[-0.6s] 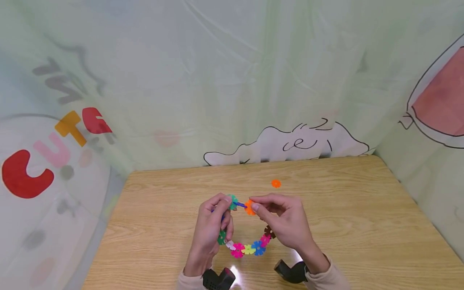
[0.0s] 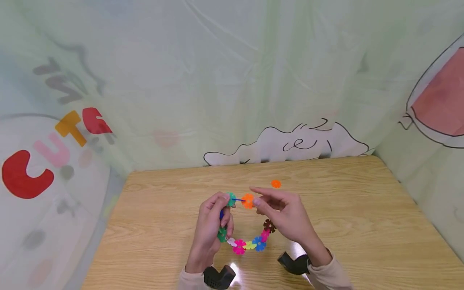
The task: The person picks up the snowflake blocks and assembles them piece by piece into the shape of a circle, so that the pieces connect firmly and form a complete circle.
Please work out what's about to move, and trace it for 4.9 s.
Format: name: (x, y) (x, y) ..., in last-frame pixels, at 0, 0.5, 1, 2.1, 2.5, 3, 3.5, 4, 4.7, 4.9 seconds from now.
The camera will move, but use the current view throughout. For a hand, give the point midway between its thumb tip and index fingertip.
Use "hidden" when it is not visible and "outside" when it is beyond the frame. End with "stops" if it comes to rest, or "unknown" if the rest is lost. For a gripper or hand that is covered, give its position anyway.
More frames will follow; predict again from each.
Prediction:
multicolored snowflake block chain: (242, 233) (238, 230) (239, 230) (241, 222) (241, 222) (241, 226) (242, 229) (243, 230) stops
orange snowflake block: (248, 201) (243, 199) (246, 198) (239, 186) (238, 191) (232, 195) (235, 198) (239, 201) stops
orange snowflake block: (276, 184) (276, 184) (278, 186) (249, 190) (255, 188) (246, 196) (247, 199) (247, 202) (249, 203) (252, 200)
left hand: (239, 203) (235, 200) (238, 199) (235, 195) (230, 197) (240, 197) (242, 198) stops
right hand: (265, 194) (292, 175) (288, 187) (262, 194) (266, 191) (257, 200) (258, 201) (261, 202) (260, 204) (258, 201)

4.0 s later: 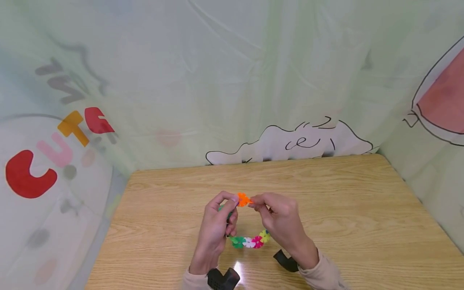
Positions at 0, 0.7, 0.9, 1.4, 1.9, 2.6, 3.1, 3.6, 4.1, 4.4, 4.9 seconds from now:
multicolored snowflake block chain: (246, 230) (248, 231) (249, 229) (248, 221) (249, 221) (250, 222) (247, 222) (246, 221) (250, 203) (258, 194) (260, 203)
orange snowflake block: (242, 200) (243, 201) (242, 199) (231, 193) (233, 194) (238, 197) (237, 198) (236, 198) (249, 179) (264, 172) (268, 187)
orange snowflake block: (250, 201) (252, 203) (254, 200) (241, 193) (244, 194) (249, 198) (247, 199) (246, 199) (258, 183) (271, 178) (273, 193)
left hand: (248, 201) (249, 203) (247, 201) (236, 196) (239, 196) (244, 199) (243, 199) (242, 198) (234, 188) (250, 201) (253, 207)
right hand: (264, 202) (263, 203) (261, 200) (281, 187) (275, 195) (271, 199) (268, 201) (267, 200) (277, 188) (289, 184) (290, 199)

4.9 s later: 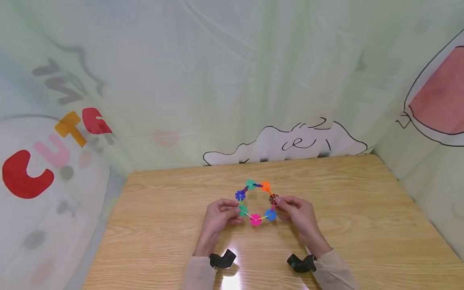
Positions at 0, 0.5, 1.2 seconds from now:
right hand: (286, 199) (289, 208) (292, 206)

